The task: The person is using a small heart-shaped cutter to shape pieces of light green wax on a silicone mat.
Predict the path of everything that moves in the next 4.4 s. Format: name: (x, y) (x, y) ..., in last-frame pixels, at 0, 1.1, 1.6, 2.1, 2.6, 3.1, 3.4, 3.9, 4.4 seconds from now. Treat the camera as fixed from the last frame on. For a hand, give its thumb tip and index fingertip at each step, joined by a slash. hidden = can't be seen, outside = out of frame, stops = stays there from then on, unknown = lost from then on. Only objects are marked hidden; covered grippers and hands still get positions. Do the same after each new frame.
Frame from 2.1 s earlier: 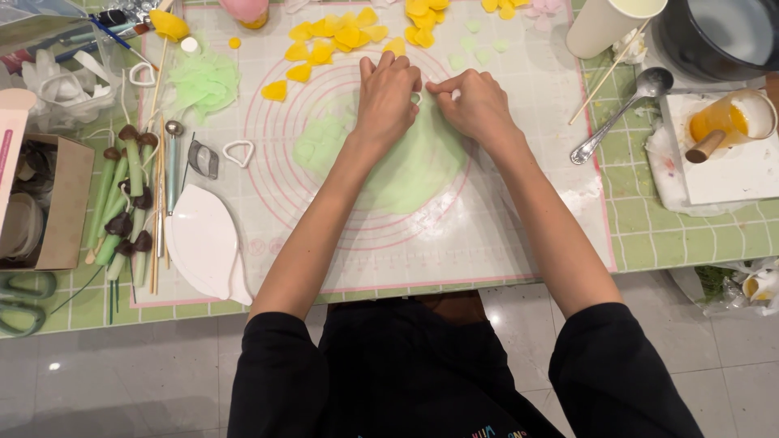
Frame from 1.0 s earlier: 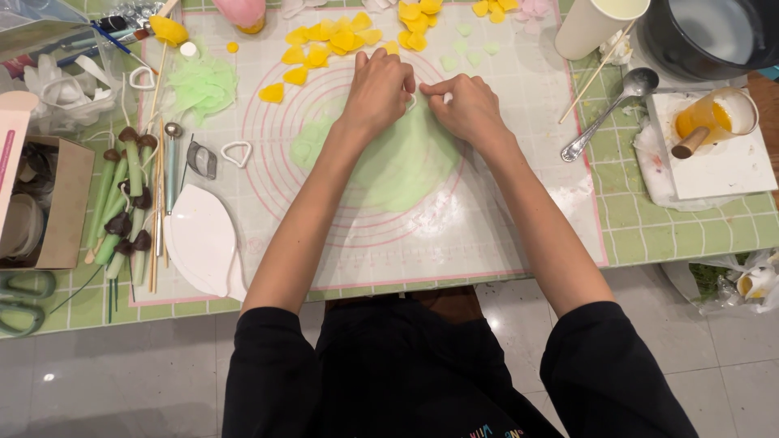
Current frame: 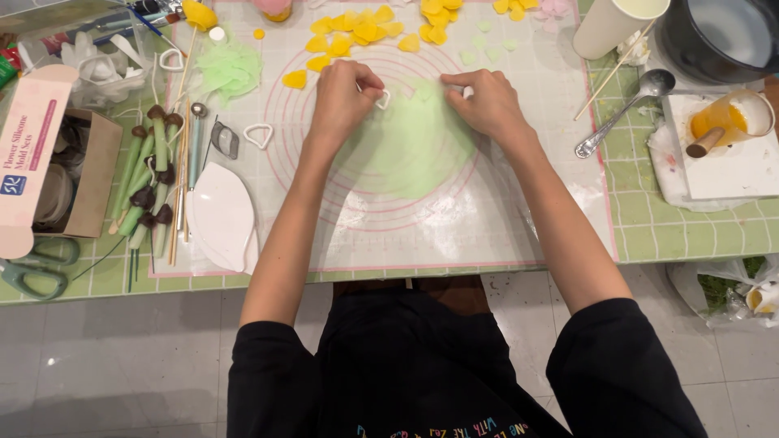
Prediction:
small white heart-shaped cutter: (382, 99) (381, 105) (383, 105) (383, 103) (380, 104) (380, 109) (401, 85) (467, 168) (471, 183)
white concave silicone petal mold half: (467, 92) hidden hidden (416, 99) (415, 99) (455, 118) (482, 152) (511, 186) (514, 193)
left hand: (376, 91)/(376, 85) (370, 108)/(374, 102) (372, 108)/(372, 101) (380, 114)/(383, 98) (373, 113)/(383, 90) (375, 118)/(376, 108) (397, 95)/(406, 80) (467, 171)/(475, 164) (470, 181)/(480, 174)
right hand: (453, 94)/(445, 80) (386, 117)/(394, 103) (388, 119)/(394, 103) (391, 126)/(390, 90) (390, 125)/(392, 86) (416, 131)/(417, 96) (444, 150)/(450, 106) (472, 178)/(474, 157) (473, 188)/(475, 165)

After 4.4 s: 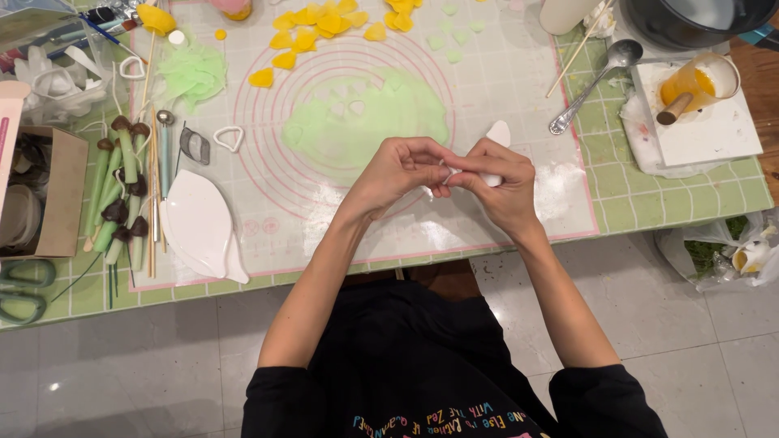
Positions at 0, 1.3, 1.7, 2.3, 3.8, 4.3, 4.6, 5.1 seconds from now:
small white heart-shaped cutter: (447, 174) (445, 173) (444, 167) (448, 165) (444, 197) stops
white concave silicone petal mold half: (491, 179) (489, 180) (485, 182) (481, 179) (461, 160) (455, 164) (459, 164) (502, 176)
small light green wax petal: hidden hidden (444, 167) (444, 167) (454, 156) (452, 162) (458, 167) (502, 180)
left hand: (447, 172)/(455, 164) (445, 172)/(438, 165) (441, 165)/(438, 159) (437, 162)/(442, 152) (446, 157)/(448, 151) (452, 162)/(442, 160) (457, 158)/(444, 153) (503, 169)/(500, 162)
right hand: (451, 178)/(450, 155) (457, 179)/(450, 166) (456, 167)/(450, 151) (460, 160)/(449, 164) (481, 145)/(459, 145) (474, 152)/(456, 147) (481, 152)/(462, 147) (520, 166)/(499, 156)

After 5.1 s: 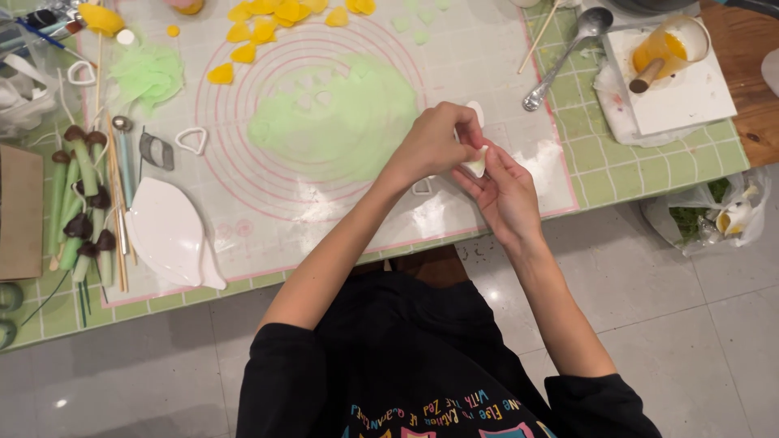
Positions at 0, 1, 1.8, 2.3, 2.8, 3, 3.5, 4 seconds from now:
white concave silicone petal mold half: (476, 162) (511, 143) (495, 140) (478, 146) (474, 139) (475, 140) (489, 135) (508, 131)
white domed silicone petal mold half: (476, 113) (514, 132) (503, 139) (478, 142) (475, 135) (475, 136) (485, 128) (482, 130)
small light green wax petal: (476, 165) hidden hidden hidden hidden hidden hidden (509, 128)
left hand: (476, 154)/(473, 147) (516, 148)/(512, 108) (495, 160)/(490, 101) (475, 136)/(479, 124) (470, 127)/(472, 119) (472, 125)/(474, 118) (485, 129)/(488, 108) (479, 121)/(484, 113)
right hand: (493, 150)/(472, 141) (531, 136)/(514, 114) (508, 137)/(495, 117) (478, 147)/(481, 126) (476, 136)/(475, 120) (478, 133)/(476, 118) (521, 121)/(482, 109) (525, 128)/(506, 112)

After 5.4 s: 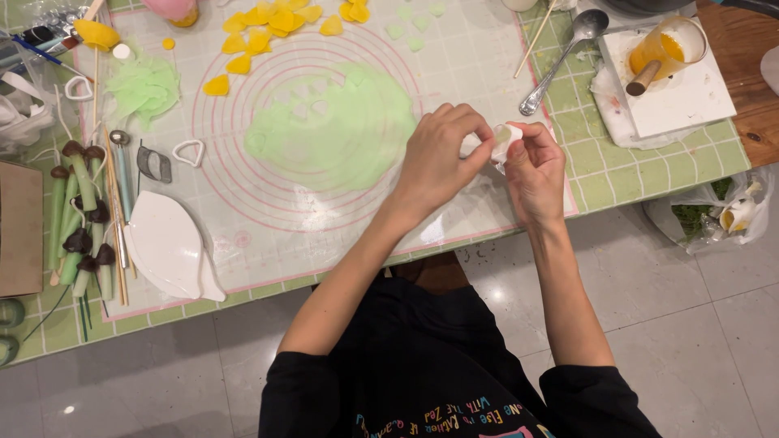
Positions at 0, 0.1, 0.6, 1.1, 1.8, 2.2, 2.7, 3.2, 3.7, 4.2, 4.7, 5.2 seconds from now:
small white heart-shaped cutter: (418, 194) (418, 194) (418, 194) (418, 194) (316, 158) (260, 139) (267, 140) (274, 137) (276, 138) (275, 140) (274, 134) (278, 139)
white concave silicone petal mold half: (505, 142) (503, 143) (511, 141) (517, 141) (463, 131) (363, 130) (306, 130) (307, 129) (299, 121) (301, 122) stops
small light green wax petal: (500, 136) (491, 135) hidden hidden (369, 34) stops
left hand: (489, 145)/(482, 143) (481, 144)/(473, 143) (372, 26)/(367, 24) (377, 30)/(370, 30) (348, 168)/(337, 140) (261, 149)/(257, 122) (266, 153)/(259, 110) (274, 151)/(267, 107) (253, 151)/(265, 131) (266, 143)/(268, 154) (271, 147)/(267, 132) (277, 150)/(275, 131)
right hand: (516, 141)/(510, 128) (517, 142)/(507, 126) (531, 138)/(517, 122) (538, 136)/(521, 122) (466, 106)/(455, 116) (333, 138)/(322, 126) (288, 146)/(276, 128) (290, 143)/(279, 129) (288, 144)/(289, 128) (284, 144)/(290, 130) (292, 144)/(282, 121) (294, 158)/(278, 123)

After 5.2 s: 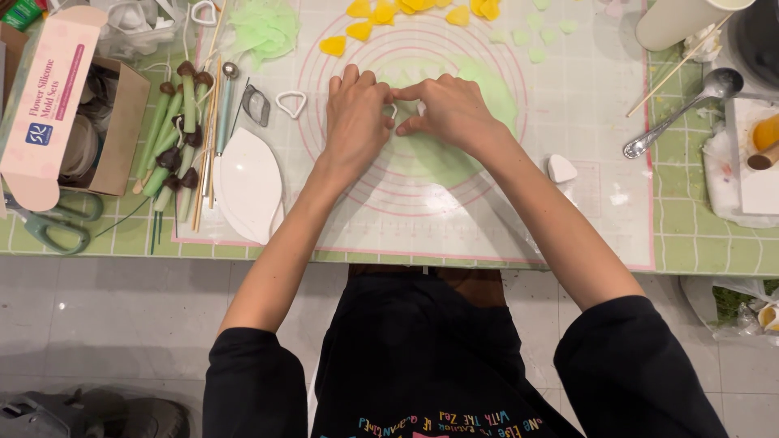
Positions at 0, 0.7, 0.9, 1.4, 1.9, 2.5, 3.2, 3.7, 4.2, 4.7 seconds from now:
small white heart-shaped cutter: (391, 113) (390, 116) (387, 115) (449, 124) (511, 175) (513, 181) (511, 209) stops
white concave silicone petal mold half: (421, 107) (421, 108) (428, 113) (499, 146) (561, 190) (567, 192) (572, 199) (573, 208) (557, 187) (560, 184)
small light green wax petal: hidden hidden hidden (447, 123) (508, 173) (515, 179) (563, 159) (558, 165) (562, 182) (556, 184)
left hand: (385, 123)/(392, 105) (385, 125)/(393, 103) (385, 116)/(389, 97) (444, 123)/(447, 112) (507, 171)/(514, 166) (514, 174)/(506, 167) (503, 199)/(524, 192) (554, 177)/(545, 174) (547, 184)/(545, 181) (546, 180)/(541, 176)
right hand: (400, 136)/(394, 97) (400, 134)/(394, 89) (403, 133)/(399, 97) (452, 140)/(452, 106) (510, 186)/(515, 161) (523, 185)/(525, 168) (570, 170)/(558, 169) (571, 181)/(555, 175) (581, 180)/(551, 156) (568, 185)/(560, 158)

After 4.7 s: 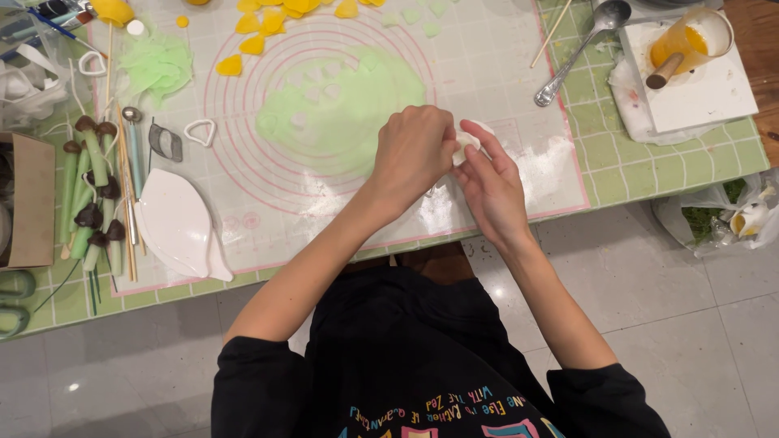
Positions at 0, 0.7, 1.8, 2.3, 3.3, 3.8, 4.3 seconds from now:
white concave silicone petal mold half: (465, 148) (538, 143) (523, 136) (524, 134) (487, 145) (504, 138) (516, 146)
white domed silicone petal mold half: (483, 128) (478, 139) (515, 131) (522, 143) (484, 142) (501, 134) (510, 141)
small light green wax petal: (460, 150) (535, 147) hidden hidden hidden hidden hidden
left hand: (449, 148)/(443, 146) (481, 150)/(484, 125) (524, 144)/(524, 119) (522, 158)/(516, 111) (484, 139)/(489, 127) (503, 148)/(497, 103) (508, 157)/(513, 120)
right hand: (471, 148)/(460, 124) (550, 145)/(537, 121) (550, 127)/(520, 108) (535, 148)/(524, 110) (486, 141)/(484, 128) (506, 139)/(503, 112) (523, 148)/(518, 120)

